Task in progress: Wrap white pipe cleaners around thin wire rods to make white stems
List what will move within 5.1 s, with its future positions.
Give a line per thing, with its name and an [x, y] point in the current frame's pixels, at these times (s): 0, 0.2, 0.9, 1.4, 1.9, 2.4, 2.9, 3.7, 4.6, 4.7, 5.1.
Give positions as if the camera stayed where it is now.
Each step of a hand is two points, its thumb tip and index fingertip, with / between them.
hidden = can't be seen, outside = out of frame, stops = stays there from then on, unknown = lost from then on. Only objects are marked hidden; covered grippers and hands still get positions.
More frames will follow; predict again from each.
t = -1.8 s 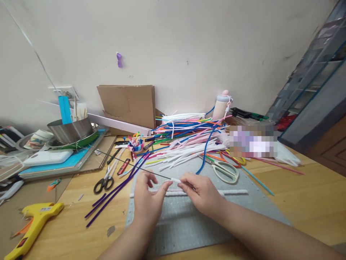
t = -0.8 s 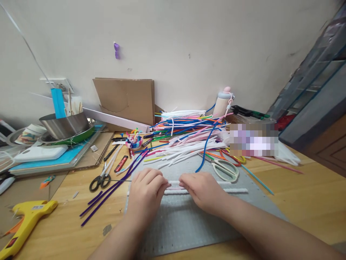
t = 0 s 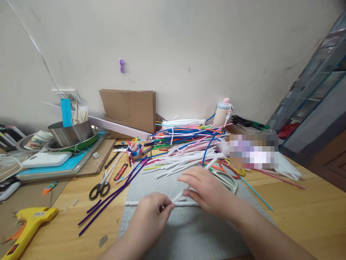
thin wire rod partly wrapped in white: [173, 201] [163, 192] [152, 184] [149, 182] [149, 183] [156, 187] [159, 192] [160, 193] [157, 192] [156, 192] [165, 203]
white pipe cleaner: hidden hidden hidden [183, 145] [193, 141] [190, 162] [188, 170] [190, 171] [191, 168] [191, 168] [197, 164]
left hand: [173, 205]/[173, 212] [165, 191]/[164, 203] [153, 187]/[154, 190] [150, 186]/[151, 186] [152, 185]/[152, 187] [158, 190]/[158, 194] [160, 195]/[160, 198] [161, 195]/[161, 203] [161, 194]/[159, 205] [161, 194]/[158, 205] [169, 213]/[162, 219]
right hand: [185, 191]/[180, 183] [198, 170]/[193, 162] [181, 157]/[178, 156] [174, 154]/[173, 155] [166, 150]/[163, 144] [162, 186]/[158, 187] [166, 193]/[166, 194] [162, 189]/[166, 192] [163, 190]/[164, 193] [165, 191]/[166, 193] [164, 195]/[169, 199]

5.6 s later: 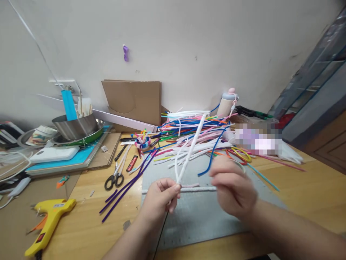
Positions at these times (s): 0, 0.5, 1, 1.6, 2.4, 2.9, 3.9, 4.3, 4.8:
thin wire rod partly wrapped in white: [178, 183] [171, 177] [180, 187] [219, 225] [199, 190] [212, 211] [196, 182] [188, 177] [187, 178]
white pipe cleaner: [192, 148] [178, 139] [202, 154] outside [232, 169] outside [215, 245] [197, 227] [196, 221]
left hand: [183, 185]/[178, 194] [175, 179]/[173, 188] [179, 187]/[178, 194] [214, 227]/[220, 239] [193, 191]/[198, 195] [211, 228]/[219, 235] [192, 182]/[189, 190] [185, 177]/[185, 180] [186, 177]/[186, 180]

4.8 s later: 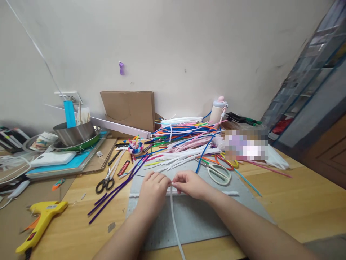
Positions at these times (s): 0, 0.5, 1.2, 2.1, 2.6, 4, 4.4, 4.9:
thin wire rod partly wrapped in white: [171, 183] [172, 180] [172, 185] [176, 180] [174, 185] [175, 150] [170, 152] [168, 158]
white pipe cleaner: [175, 223] [176, 220] [182, 223] [206, 146] [204, 150] [131, 167] [125, 149] [164, 158]
left hand: [170, 182]/[170, 185] [168, 181]/[171, 177] [171, 183]/[173, 186] [173, 188]/[170, 189] [176, 185]/[170, 188] [169, 161]/[173, 156] [169, 154]/[166, 158] [163, 152]/[168, 156]
right hand: [172, 185]/[174, 188] [174, 181]/[176, 185] [174, 185]/[173, 188] [178, 181]/[181, 187] [175, 187]/[176, 191] [179, 154]/[179, 158] [176, 154]/[176, 159] [175, 162]/[171, 165]

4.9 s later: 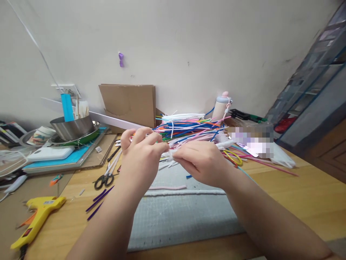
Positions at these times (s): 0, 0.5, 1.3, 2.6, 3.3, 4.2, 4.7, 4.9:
thin wire rod partly wrapped in white: [171, 153] [174, 145] [176, 143] [176, 165] [174, 176] [175, 182] [174, 178] [174, 176]
white pipe cleaner: [167, 154] [157, 139] [173, 145] [134, 183] [166, 188] [175, 185] [172, 182] [175, 178]
left hand: [165, 147]/[170, 152] [150, 143]/[162, 137] [171, 146]/[172, 148] [170, 173]/[172, 166] [176, 182]/[176, 184] [176, 185]/[172, 191] [173, 176]/[172, 183] [176, 180]/[175, 187]
right hand: [179, 158]/[174, 161] [182, 148]/[174, 145] [184, 144]/[180, 144] [180, 167]/[176, 166] [181, 180]/[176, 179] [179, 185]/[179, 196] [178, 181]/[179, 190] [178, 180]/[179, 188]

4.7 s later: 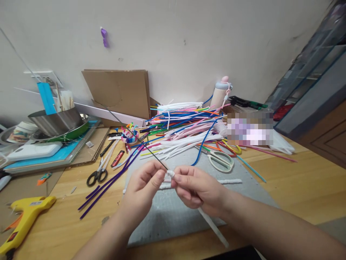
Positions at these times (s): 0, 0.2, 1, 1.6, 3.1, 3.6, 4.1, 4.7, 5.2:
thin wire rod partly wrapped in white: [169, 173] [169, 171] [169, 183] [168, 177] [168, 184] [167, 178] [165, 181] [163, 179] [161, 180]
white pipe cleaner: [167, 178] [171, 173] [170, 185] [167, 182] [170, 186] [165, 184] [166, 182] [163, 181] [163, 182]
left hand: [168, 171]/[167, 179] [171, 176]/[171, 182] [169, 181]/[165, 191] [165, 178]/[166, 184] [169, 181]/[162, 188] [167, 179]/[164, 185] [167, 177]/[161, 182] [167, 180]/[161, 188] [168, 181]/[160, 189]
right hand: [174, 176]/[175, 186] [174, 175]/[175, 183] [172, 176]/[167, 198] [169, 179]/[171, 189] [170, 182]/[166, 200] [168, 180]/[169, 190] [167, 182]/[167, 194] [166, 183]/[167, 192] [166, 189]/[168, 202]

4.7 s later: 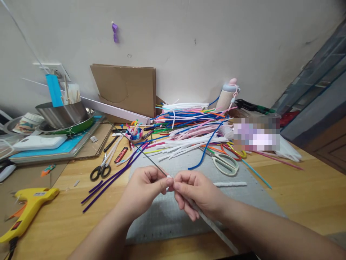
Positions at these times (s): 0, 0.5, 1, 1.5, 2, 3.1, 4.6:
thin wire rod partly wrapped in white: [169, 178] [167, 179] [171, 180] [174, 179] [174, 182] stops
white pipe cleaner: [170, 179] [170, 181] [172, 181] [175, 181] [175, 184] stops
left hand: [173, 179]/[167, 187] [176, 179]/[166, 187] [178, 182]/[172, 184] [175, 177]/[168, 183] [175, 179]/[167, 184] [177, 180]/[169, 185] [178, 184]/[178, 184]
right hand: [173, 182]/[173, 191] [173, 188]/[174, 201] [175, 183]/[171, 196] [174, 182]/[178, 197] [173, 186]/[173, 195] [176, 178]/[172, 192] [178, 182]/[179, 197]

